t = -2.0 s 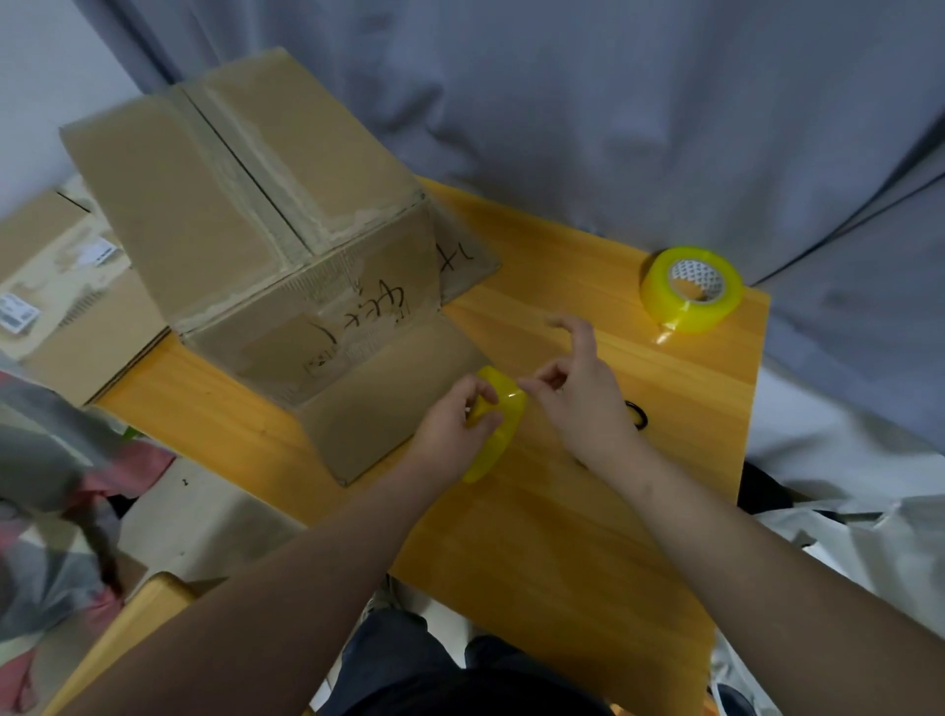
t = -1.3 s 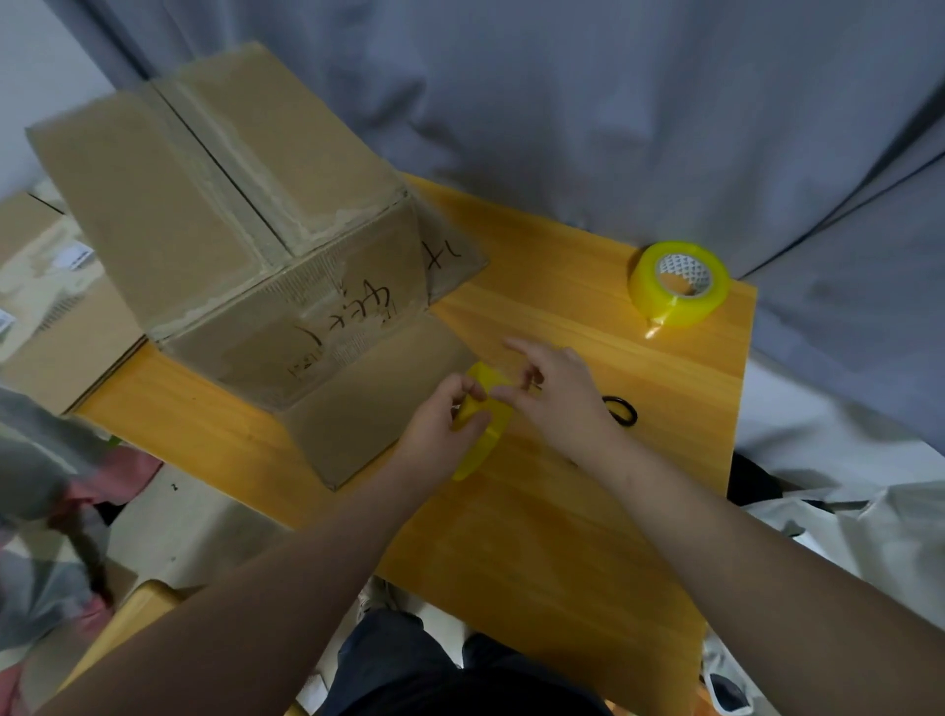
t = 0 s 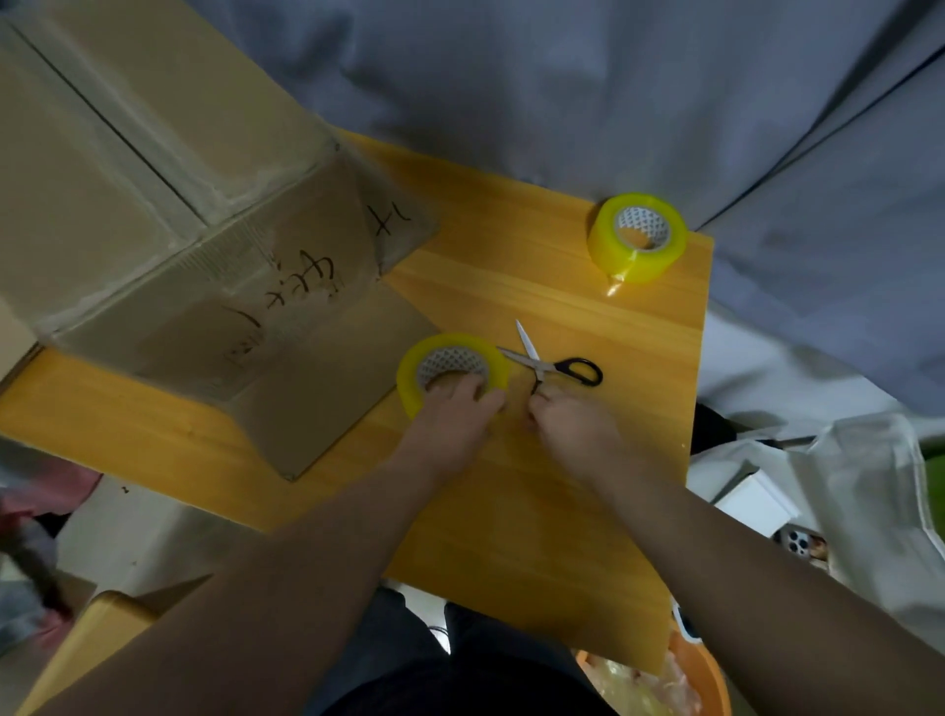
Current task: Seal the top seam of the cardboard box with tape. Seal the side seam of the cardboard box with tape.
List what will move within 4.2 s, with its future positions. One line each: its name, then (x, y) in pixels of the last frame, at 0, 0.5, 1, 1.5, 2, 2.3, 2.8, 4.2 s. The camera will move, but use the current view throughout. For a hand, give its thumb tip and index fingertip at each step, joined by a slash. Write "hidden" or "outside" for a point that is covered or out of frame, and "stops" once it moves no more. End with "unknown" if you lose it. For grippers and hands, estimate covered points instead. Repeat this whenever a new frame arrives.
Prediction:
brown cardboard box with handwriting: (185, 221) (185, 221) (164, 204) (149, 185) (157, 180) (142, 179) (138, 174) (122, 186)
left hand: (480, 408)/(497, 389) (286, 306)/(289, 281) (101, 218)/(114, 164) (158, 245)/(190, 157) (152, 248)/(188, 157) (135, 220)/(194, 177) (109, 188)/(182, 177) outside
right hand: (534, 410)/(531, 409) (397, 311)/(414, 270) (213, 135)/(252, 109) (184, 177)/(208, 158) (263, 266)/(237, 191) (228, 193)/(323, 208) (251, 297)/(318, 291) (264, 113)/(342, 109)

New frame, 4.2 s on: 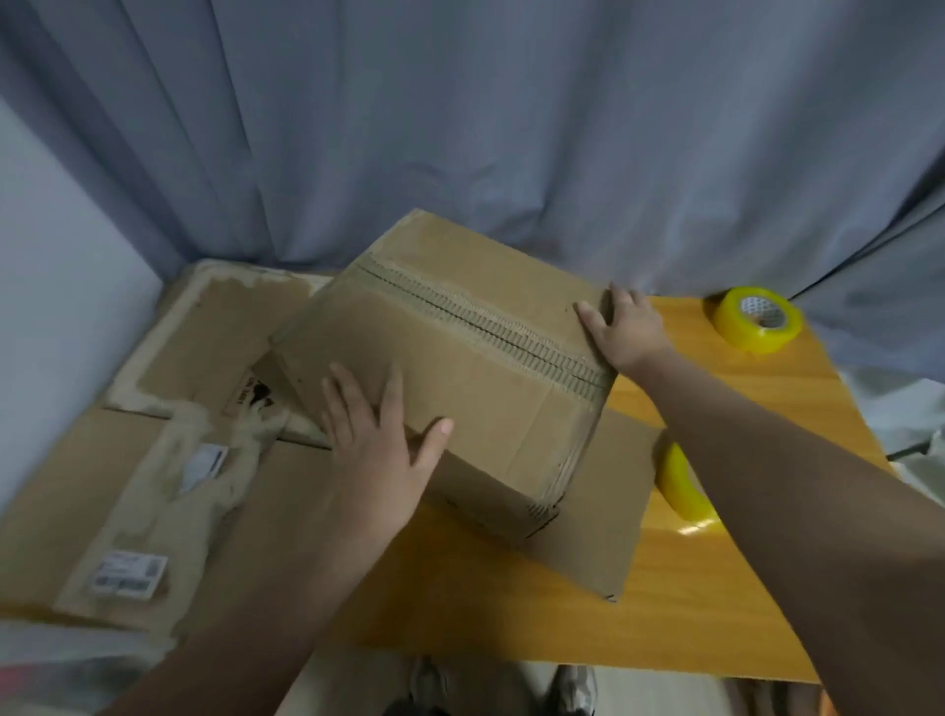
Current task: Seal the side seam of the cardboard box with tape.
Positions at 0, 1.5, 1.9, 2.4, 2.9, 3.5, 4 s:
brown cardboard box with handwriting: (458, 376) (500, 396) (508, 400) (499, 419) stops
yellow packing tape roll: (687, 484) (723, 462) (790, 400) (690, 386) (631, 386) (591, 444) (578, 459)
left hand: (454, 411)/(396, 359) (592, 460)/(563, 416) (634, 432)/(601, 390) (581, 395)/(592, 407) (519, 390)/(528, 408) (343, 514)/(372, 511) (367, 522)/(373, 565)
right hand: (580, 299)/(613, 283) (718, 446)/(751, 414) (894, 360)/(879, 362) (814, 351)/(758, 344) (650, 391)/(674, 345) (592, 446)/(520, 448) (543, 485)/(566, 405)

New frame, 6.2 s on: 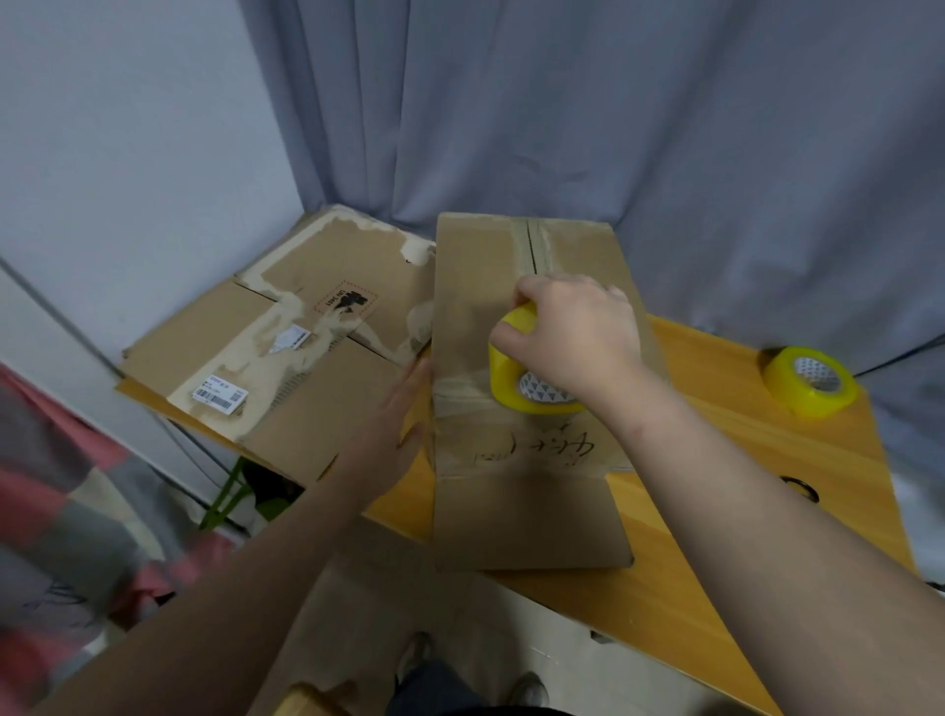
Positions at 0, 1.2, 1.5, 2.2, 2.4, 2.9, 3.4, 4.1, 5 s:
brown cardboard box with handwriting: (517, 369) (526, 366) (533, 363) (528, 356) (523, 355) (549, 361) stops
yellow packing tape roll: (539, 366) (568, 341) (649, 361) (654, 352) (671, 351) (728, 367) (719, 375) (807, 367) (786, 403)
left hand: (428, 419)/(431, 357) (457, 397)/(453, 361) (463, 397)/(454, 365) (522, 448)/(519, 375) (536, 445)/(529, 364) (570, 450)/(534, 356) (630, 437)/(604, 359) (621, 451)/(601, 358) (639, 434)/(622, 358)
right hand: (497, 318)/(515, 306) (573, 296)/(588, 315) (607, 326)/(625, 308) (628, 308)/(625, 302) (675, 325)/(667, 316) (682, 355)/(680, 308) (669, 370)/(696, 333) (731, 333)/(798, 335) (720, 363)/(794, 371)

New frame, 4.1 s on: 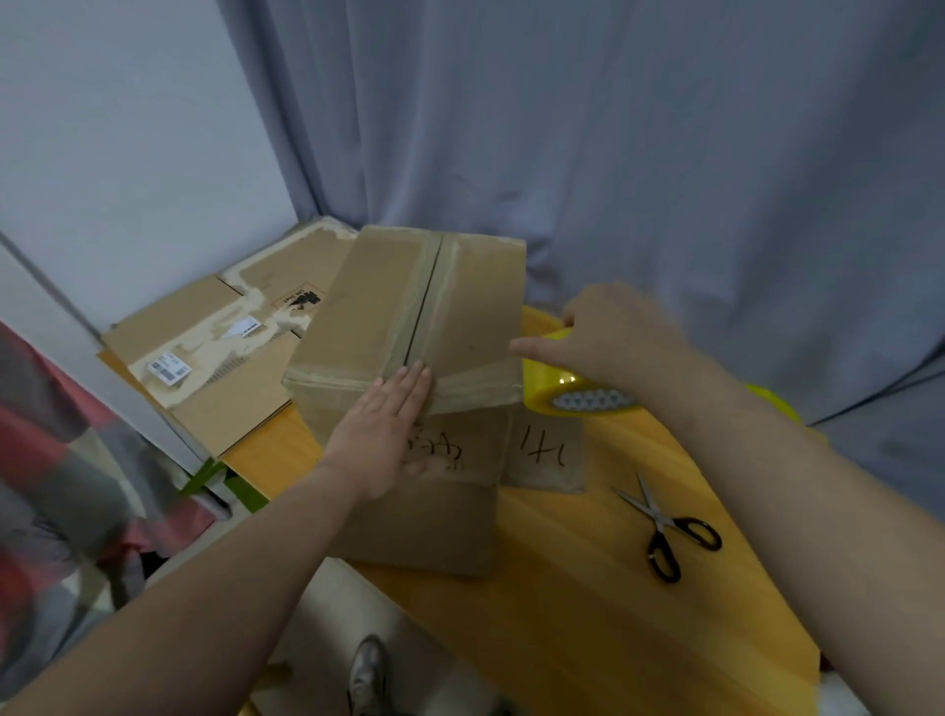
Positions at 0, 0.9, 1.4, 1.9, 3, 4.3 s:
brown cardboard box with handwriting: (421, 362) (417, 359) (418, 355) (415, 352) (371, 317) (384, 317)
yellow packing tape roll: (583, 378) (599, 419) (598, 423) (585, 446) (422, 453) (429, 472)
left hand: (443, 450)/(426, 357) (462, 436)/(452, 360) (503, 461)/(507, 374) (482, 436)/(467, 364) (288, 363)/(254, 340) (417, 420)/(371, 433)
right hand: (506, 336)/(583, 347) (541, 373)/(609, 387) (540, 378)/(603, 393) (533, 389)/(497, 363) (413, 381)/(418, 349) (384, 383)/(366, 354)

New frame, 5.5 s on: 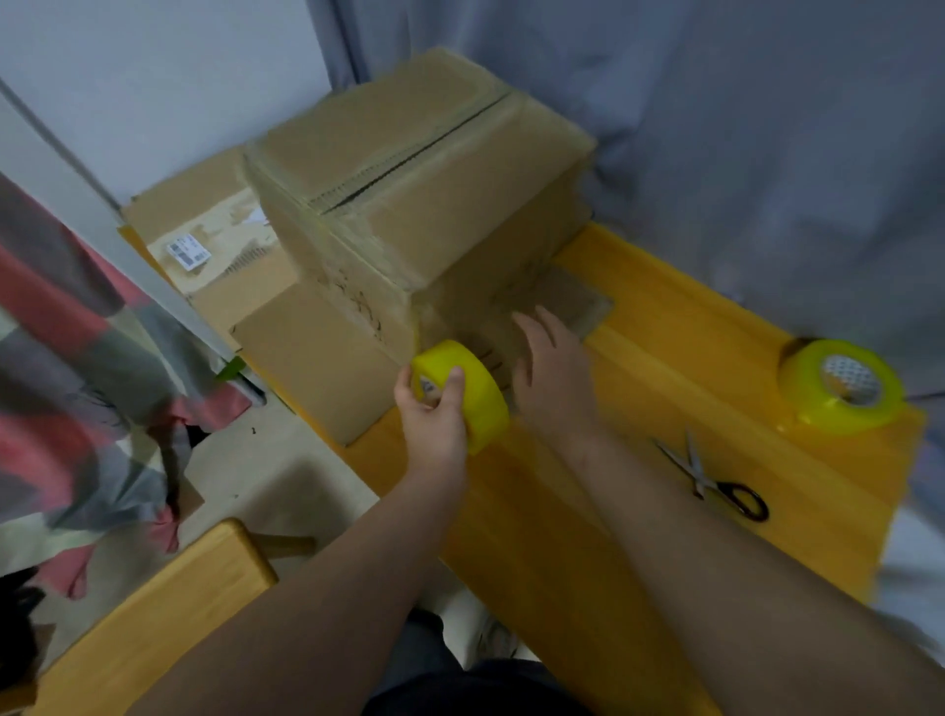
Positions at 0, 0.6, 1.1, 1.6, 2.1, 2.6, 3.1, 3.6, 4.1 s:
yellow packing tape roll: (461, 396) (449, 388) (452, 393) (450, 398) (453, 402) (449, 409) (443, 402) (452, 440) (567, 474)
black-handled scissors: (709, 484) (660, 483) (552, 381) (512, 334) (513, 335) (480, 334) (483, 334) (556, 375) (660, 471)
left hand: (457, 366)/(409, 365) (456, 371)/(409, 367) (438, 350)/(420, 345) (419, 345)/(412, 353) (427, 353)/(425, 357) (424, 358)/(429, 369) (424, 347)/(425, 356) (451, 389)/(453, 391) (590, 434)/(586, 418)
right hand: (525, 357)/(519, 312) (657, 503)/(649, 463) (539, 402)/(541, 368) (510, 360)/(506, 335) (500, 363)/(503, 341) (478, 364)/(467, 339) (486, 360)/(472, 339) (534, 392)/(550, 375) (669, 458)/(673, 447)

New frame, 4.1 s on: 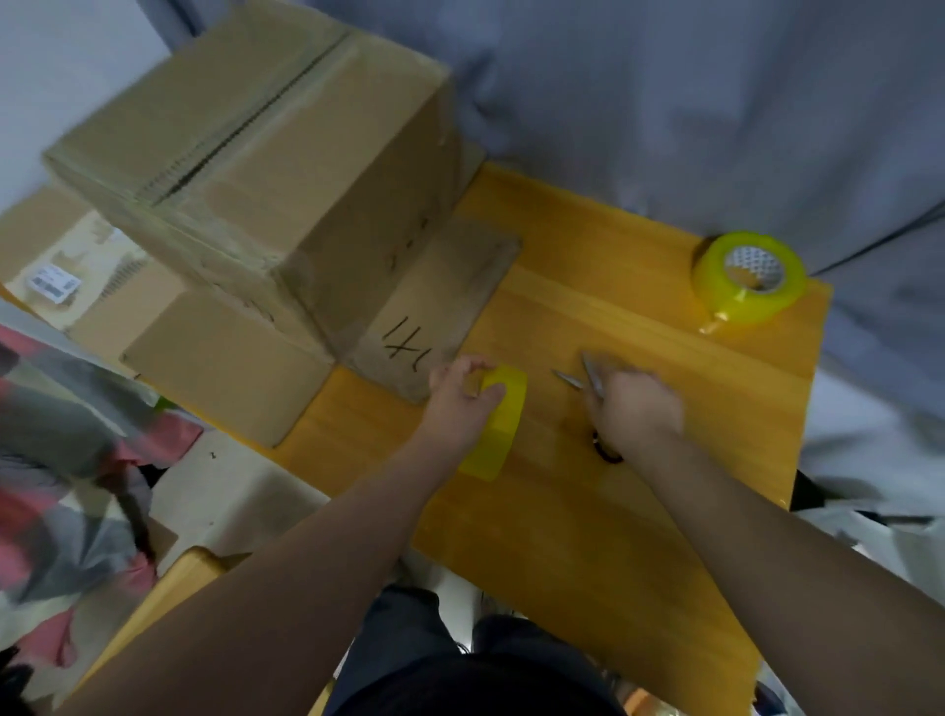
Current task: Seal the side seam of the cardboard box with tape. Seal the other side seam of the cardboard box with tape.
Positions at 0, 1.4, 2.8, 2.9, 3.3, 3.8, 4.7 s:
brown cardboard box with handwriting: (281, 199) (281, 199) (253, 176) (254, 173) (252, 175) (242, 182) (222, 176)
yellow packing tape roll: (492, 422) (509, 409) (464, 392) stops
black-handled scissors: (595, 399) (635, 411) stops
left hand: (500, 377)/(496, 363) (520, 394)/(516, 382) (240, 275)/(286, 220) (249, 267)/(286, 212) (250, 295)/(269, 212) (221, 296)/(245, 216) (190, 274)/(231, 221)
right hand: (590, 384)/(595, 372) (523, 366)/(519, 365) (245, 306)/(325, 262) (279, 308)/(330, 277) (291, 326)/(324, 307) (248, 358)/(299, 284) (280, 299)/(287, 221)

